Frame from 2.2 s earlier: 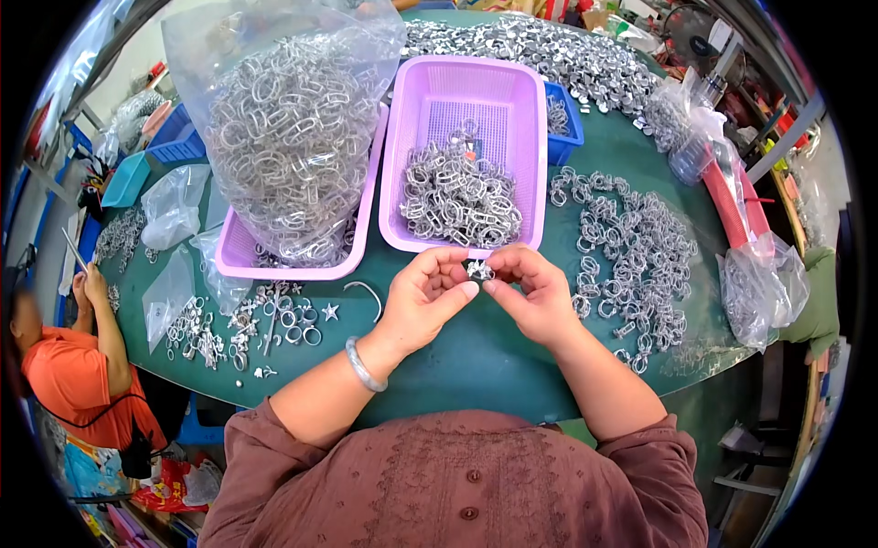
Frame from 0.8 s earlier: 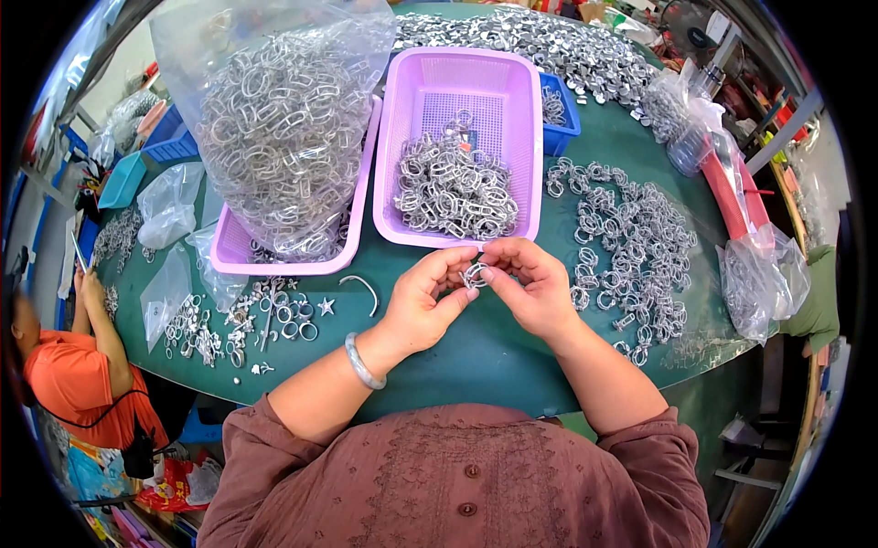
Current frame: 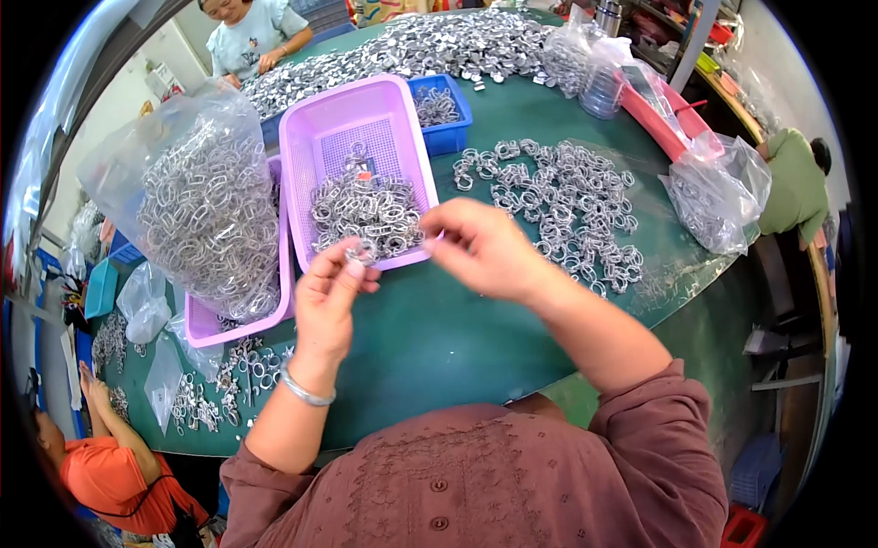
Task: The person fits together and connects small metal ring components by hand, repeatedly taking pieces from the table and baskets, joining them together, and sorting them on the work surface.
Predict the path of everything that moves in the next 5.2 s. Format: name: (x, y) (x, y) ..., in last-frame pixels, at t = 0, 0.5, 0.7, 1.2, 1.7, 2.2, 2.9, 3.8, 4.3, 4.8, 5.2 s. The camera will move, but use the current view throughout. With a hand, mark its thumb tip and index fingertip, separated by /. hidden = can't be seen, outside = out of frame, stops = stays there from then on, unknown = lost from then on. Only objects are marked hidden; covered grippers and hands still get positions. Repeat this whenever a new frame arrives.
silver metal ring component: (361, 253) (348, 179) (346, 186) (308, 223) (285, 265) hidden hidden hidden hidden hidden hidden
silver metal ring component: hidden hidden hidden (526, 230) (423, 303) (367, 359) (256, 445) (319, 301) (320, 310) stops
left hand: (354, 264)/(356, 241) (348, 189)/(343, 164) (346, 199)/(342, 170) (318, 233)/(303, 206) (296, 268)/(273, 250) (230, 215)/(206, 191) (243, 446)/(264, 447) (310, 313)/(308, 292) (316, 323)/(313, 305) stops
right hand: (430, 245)/(425, 223) (552, 205)/(563, 198) (565, 196)/(572, 194) (528, 232)/(532, 227) (430, 301)/(432, 293) (374, 358)/(376, 348) (257, 450)/(257, 437) (331, 303)/(330, 287) (332, 315)/(321, 297) stops

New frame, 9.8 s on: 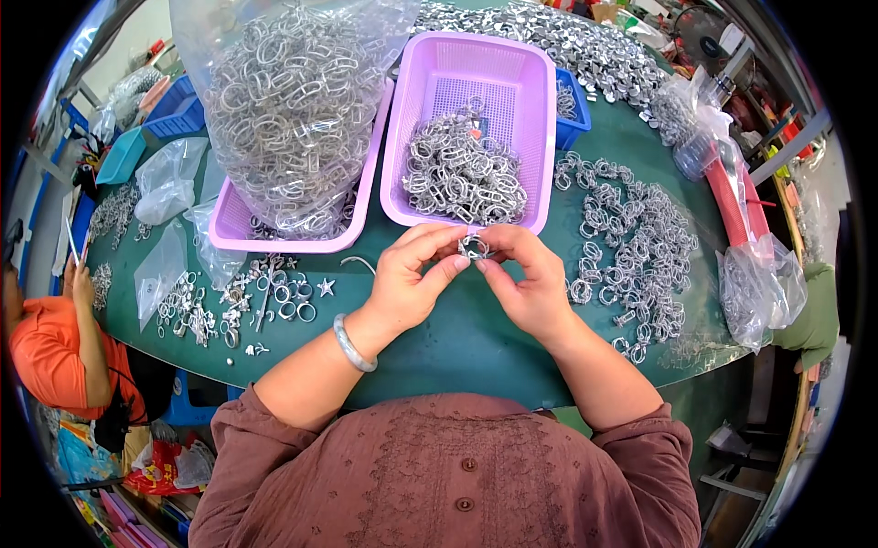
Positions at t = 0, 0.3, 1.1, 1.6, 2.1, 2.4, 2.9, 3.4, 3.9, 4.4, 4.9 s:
silver metal ring component: (473, 247) (475, 246) (472, 247) (471, 245) (466, 247) (501, 247) (504, 294) (494, 320) (687, 302) (710, 316) (517, 319)
left hand: (461, 262)/(465, 228) (461, 264)/(468, 230) (457, 261)/(467, 228) (458, 257)/(468, 224) (455, 255)/(465, 223) (484, 256)/(492, 215) (486, 292)/(502, 272) (481, 320)/(500, 297) (550, 333)/(566, 308) (543, 334)/(554, 311) (491, 321)/(511, 296)
right hand: (484, 263)/(486, 238) (484, 264)/(497, 219) (483, 264)/(492, 223) (487, 261)/(496, 223) (486, 260)/(494, 226) (508, 265)/(511, 234) (504, 314)/(516, 280) (496, 339)/(519, 302) (679, 314)/(694, 296) (699, 331)/(724, 303) (538, 330)/(532, 304)

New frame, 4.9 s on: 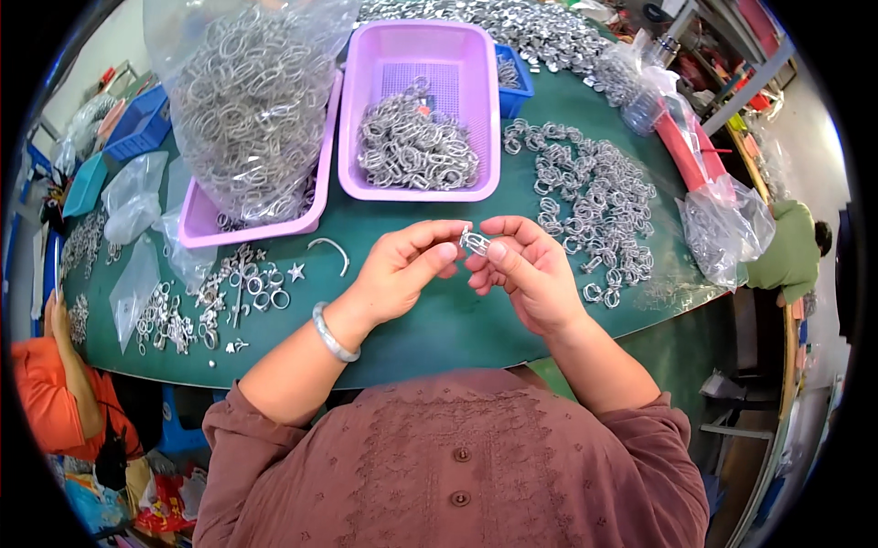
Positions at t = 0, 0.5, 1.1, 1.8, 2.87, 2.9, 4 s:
silver metal ring component: (475, 242) (450, 244) (585, 215) hidden hidden hidden hidden
silver metal ring component: hidden hidden hidden hidden (471, 174) (452, 184) (441, 192)
left hand: (450, 247)/(466, 224) (432, 244)/(444, 236) (486, 233)/(492, 227) (507, 233)/(511, 225) (438, 219)/(442, 191) (434, 216)/(436, 186) (434, 208)/(437, 175)
right hand: (496, 246)/(487, 228) (468, 240)/(458, 235) (608, 216)/(594, 221) (714, 186)/(719, 174) (500, 166)/(485, 140) (485, 175)/(470, 148) (443, 207)/(446, 180)

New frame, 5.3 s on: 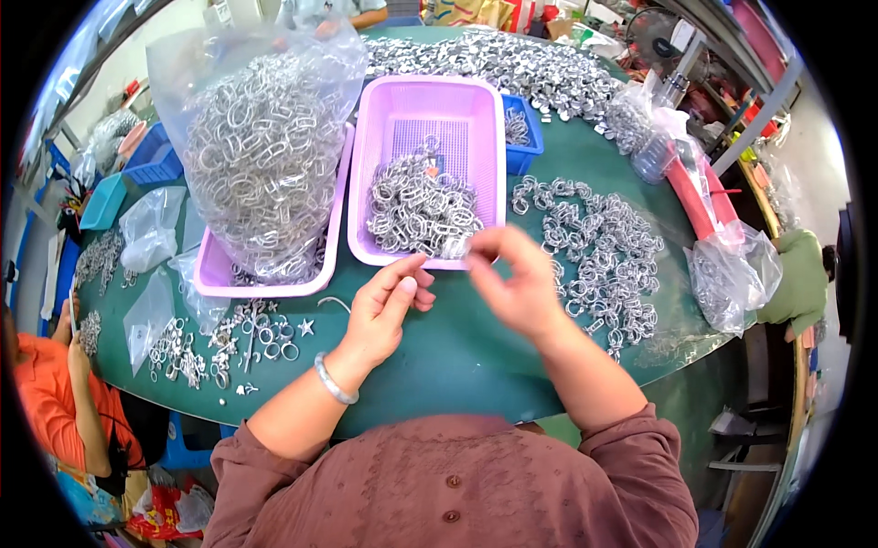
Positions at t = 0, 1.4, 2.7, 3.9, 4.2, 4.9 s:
silver metal ring component: hidden (532, 201) (349, 368) (366, 345) (396, 299) (431, 285)
left hand: (412, 284)/(425, 260) (427, 309)/(437, 290) (340, 389)/(343, 362) (353, 363)/(353, 346) (393, 314)/(393, 283) (425, 296)/(430, 274)
right hand: (476, 256)/(479, 241) (541, 204)/(536, 197) (354, 374)/(358, 363) (382, 352)/(377, 341) (408, 310)/(403, 296) (440, 293)/(437, 279)

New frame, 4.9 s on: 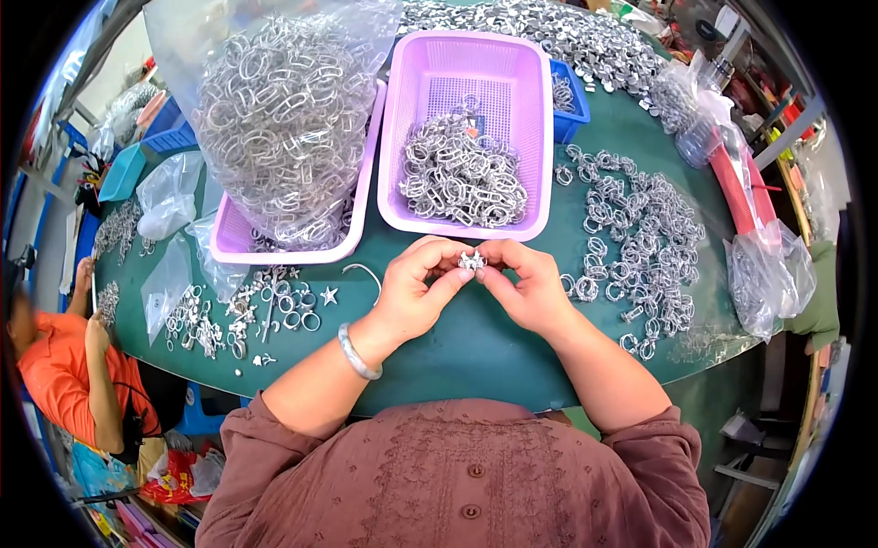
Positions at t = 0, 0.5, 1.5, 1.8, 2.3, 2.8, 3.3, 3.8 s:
right hand: (481, 270)/(479, 254) (477, 272)/(473, 256) (476, 278)/(474, 264) (477, 281)/(478, 264) (486, 279)/(490, 243) stops

